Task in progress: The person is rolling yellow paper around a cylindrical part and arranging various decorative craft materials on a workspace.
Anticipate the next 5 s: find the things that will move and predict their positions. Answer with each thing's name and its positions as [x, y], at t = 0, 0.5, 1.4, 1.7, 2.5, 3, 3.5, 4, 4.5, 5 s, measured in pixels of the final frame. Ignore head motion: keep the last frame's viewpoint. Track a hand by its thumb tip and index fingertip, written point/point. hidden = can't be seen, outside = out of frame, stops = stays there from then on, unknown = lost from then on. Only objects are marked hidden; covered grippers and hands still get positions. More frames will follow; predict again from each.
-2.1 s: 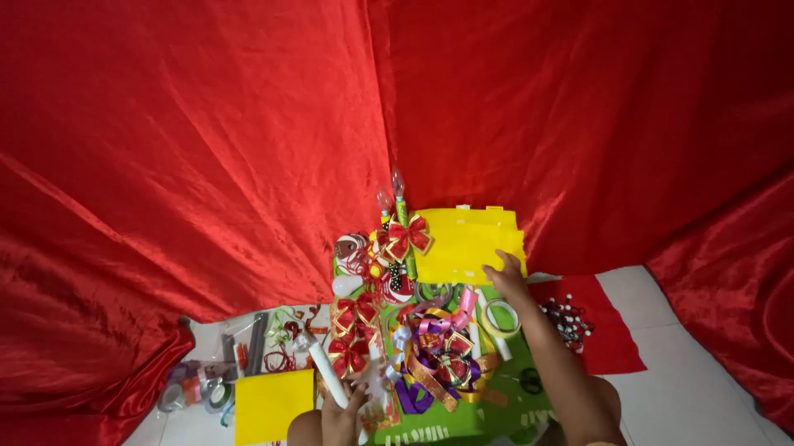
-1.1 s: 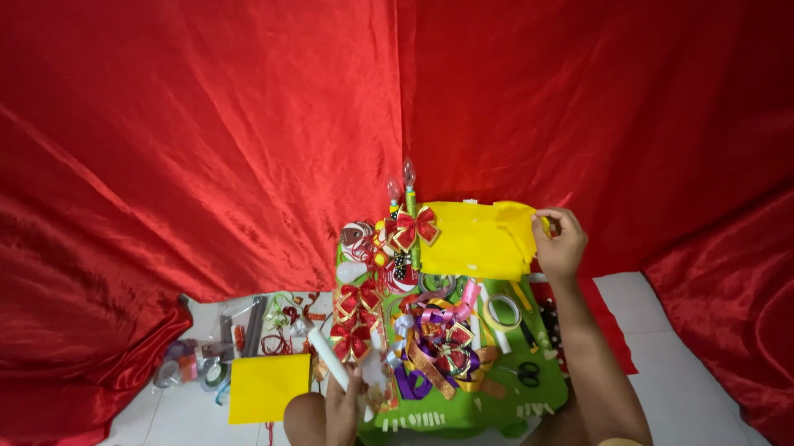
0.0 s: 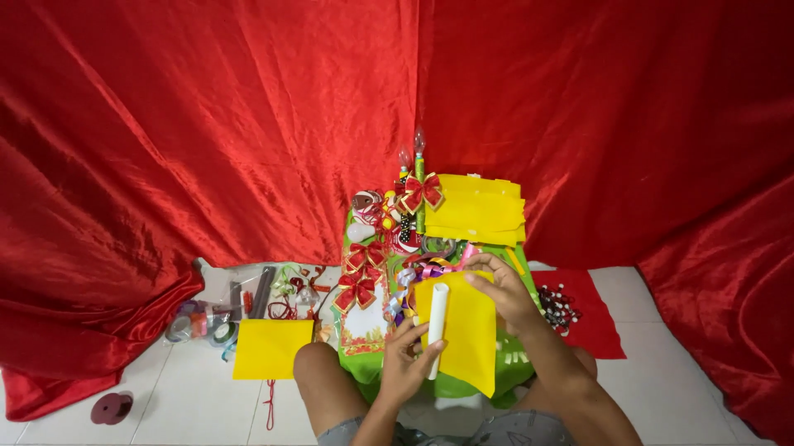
white tube: [437, 328] [436, 323] [451, 393] [460, 382] hidden hidden hidden hidden [467, 322] [459, 323]
yellow paper sheet: [462, 328] [455, 329] [434, 319] [460, 312] [462, 309] [460, 310] [455, 312] [445, 315] [460, 317] [451, 317]
left hand: [442, 345]/[438, 328] [442, 332]/[438, 319] [441, 342]/[440, 331] [462, 381]/[447, 348] [458, 373]/[423, 336] [455, 372]/[424, 330] [422, 364]/[412, 339] [441, 357]/[441, 342] [440, 374]/[427, 351] [453, 372]/[441, 350]
right hand: [471, 279]/[468, 265] [475, 345]/[466, 331] [453, 340]/[445, 315] [475, 323]/[468, 301] [473, 323]/[466, 300] [470, 325]/[465, 301] [466, 332]/[471, 304] [461, 335]/[462, 311] [476, 330]/[469, 310] [466, 332]/[459, 311]

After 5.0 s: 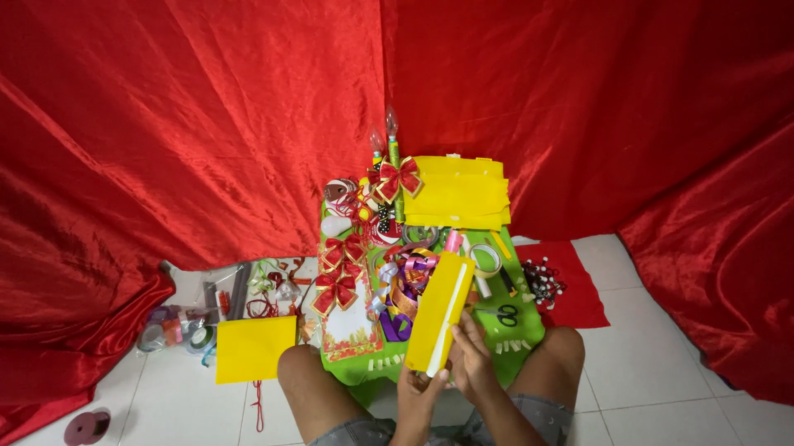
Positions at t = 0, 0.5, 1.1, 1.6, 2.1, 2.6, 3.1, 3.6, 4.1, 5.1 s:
yellow paper sheet: [439, 316] [441, 317] [447, 323] [451, 328] [462, 327] [459, 331] [443, 323] [449, 322] [452, 323] [446, 327]
left hand: [445, 374]/[431, 350] [433, 363]/[430, 352] [431, 367]/[427, 360] [439, 372]/[428, 360] [442, 377]/[431, 363] [442, 382]/[428, 359] [434, 369]/[435, 354] [445, 390]/[443, 368] [443, 391]/[441, 367] [444, 384]/[440, 382]
right hand: [456, 331]/[447, 307] [456, 334]/[446, 310] [451, 338]/[451, 309] [450, 341]/[458, 308] [449, 346]/[453, 310] [450, 345]/[457, 310] [459, 329]/[457, 310] [464, 327]/[458, 311] [461, 334]/[459, 311] [446, 341]/[459, 318]

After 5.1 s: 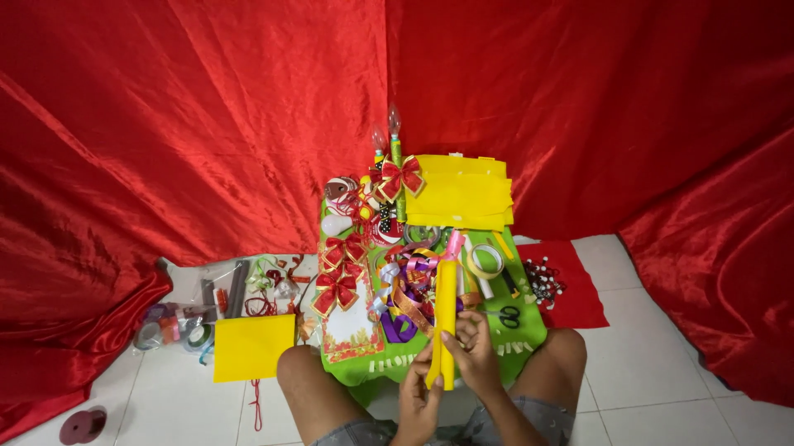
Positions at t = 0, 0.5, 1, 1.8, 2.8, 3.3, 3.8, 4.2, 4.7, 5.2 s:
yellow paper sheet: [444, 325] [439, 328] [433, 333] [413, 345] [410, 343] [410, 343] [410, 343] [412, 342] [412, 345] [419, 342]
left hand: [443, 381]/[439, 379] [447, 386]/[444, 381] [416, 365]/[408, 335] [428, 361]/[419, 329] [412, 351]/[402, 333] [413, 351]/[401, 329] [411, 346]/[400, 328] [415, 353]/[407, 326] [405, 345]/[404, 330] [404, 343]/[408, 322]
right hand: [444, 339]/[457, 316] [450, 334]/[445, 324] [444, 345]/[442, 329] [442, 364]/[436, 353] [456, 342]/[447, 336] [454, 346]/[447, 338] [453, 353]/[448, 342] [456, 350]/[449, 342] [455, 356]/[451, 346] [463, 351]/[456, 343]

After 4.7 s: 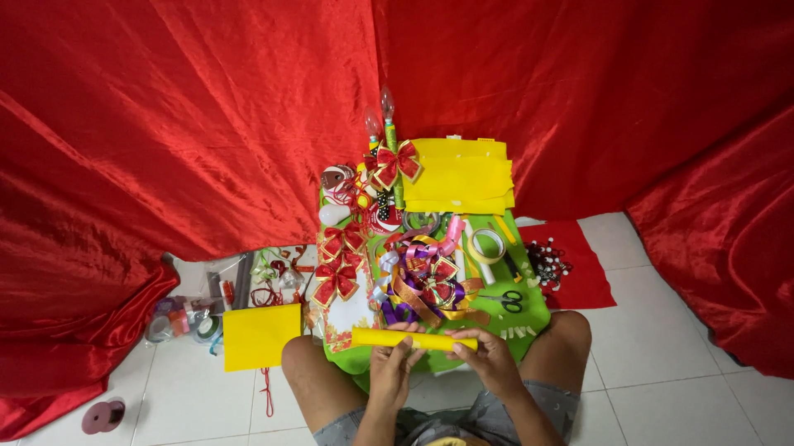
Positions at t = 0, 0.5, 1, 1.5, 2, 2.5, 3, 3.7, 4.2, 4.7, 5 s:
yellow paper sheet: [414, 339] [421, 337] [422, 344] [406, 327] [430, 356] [407, 330] [392, 328] [414, 354] [412, 348] [431, 349] [431, 351]
left hand: [407, 340]/[406, 325] [405, 338]/[409, 317] [425, 351]/[420, 325] [389, 314]/[398, 305] [444, 364]/[440, 346] [390, 321]/[395, 309] [373, 325]/[378, 312] [398, 338]/[407, 337] [410, 341]/[424, 336] [419, 346]/[405, 330] [419, 348]/[408, 328]
right hand: [458, 350]/[454, 339] [466, 344]/[460, 336] [462, 354]/[455, 346] [455, 355]/[442, 342] [463, 353]/[448, 341] [481, 347]/[450, 340] [451, 369]/[448, 342] [490, 335]/[465, 336] [436, 388]/[429, 370] [450, 381]/[439, 367] [450, 383]/[440, 367]

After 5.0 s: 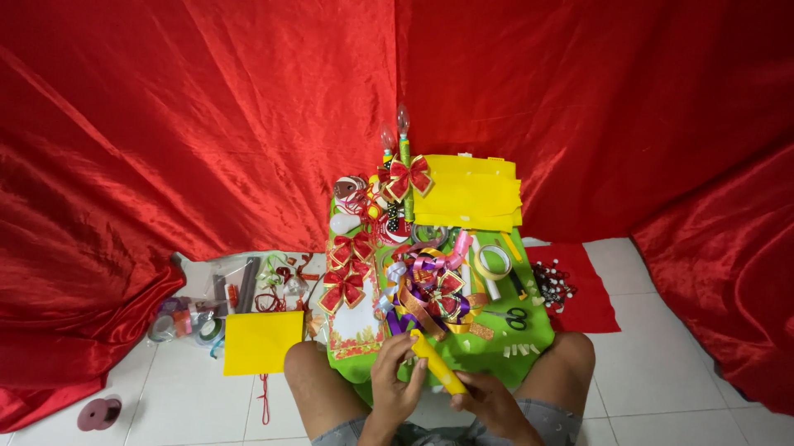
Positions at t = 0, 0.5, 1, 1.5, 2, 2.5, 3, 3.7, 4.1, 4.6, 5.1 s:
yellow paper sheet: [437, 363] [438, 366] [438, 359] [439, 358] [441, 363] [441, 370] [445, 372] [456, 399] stops
left hand: [426, 360]/[416, 338] [420, 362]/[415, 350] [408, 355]/[396, 344] [416, 352]/[406, 339] [426, 354]/[421, 346] [429, 364]/[413, 357] [430, 368]/[415, 345] [431, 382]/[417, 367] [430, 377]/[416, 369] [428, 373]/[417, 358] [430, 380]/[422, 373]
right hand: [454, 398]/[444, 380] [458, 398]/[453, 377] [461, 393]/[457, 369] [458, 393]/[459, 365] [458, 395]/[460, 369] [458, 400]/[455, 377] [466, 410]/[457, 383] [486, 420]/[459, 414] [483, 418]/[462, 420] [486, 418]/[465, 428] [487, 419]/[464, 407]

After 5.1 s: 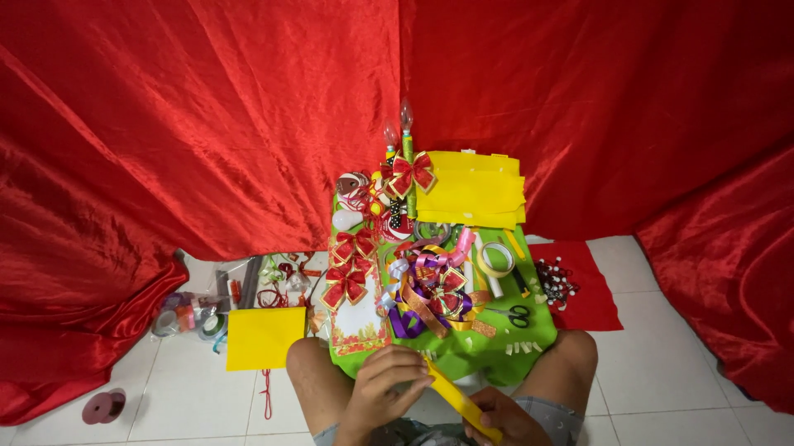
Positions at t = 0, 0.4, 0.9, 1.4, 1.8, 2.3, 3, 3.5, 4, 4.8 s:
yellow paper sheet: [463, 401] [446, 365] [449, 360] [445, 359] [444, 361] [449, 378] [446, 374] [436, 374] [435, 376] [441, 385]
left hand: [434, 379]/[426, 372] [420, 350]/[406, 334] [419, 347]/[404, 326] [419, 350]/[412, 337] [419, 347]/[418, 334] [415, 364]/[415, 357] [423, 359]/[413, 345] [424, 363]/[397, 336] [423, 367]/[402, 345] [444, 385]/[429, 364]
right hand: [490, 417]/[467, 405] [468, 402]/[456, 396] [463, 395]/[460, 370] [461, 396]/[458, 369] [459, 400]/[452, 375] [466, 413]/[462, 387] [466, 411]/[457, 388] [456, 417]/[443, 400] [455, 419]/[444, 395] [463, 398]/[459, 364]

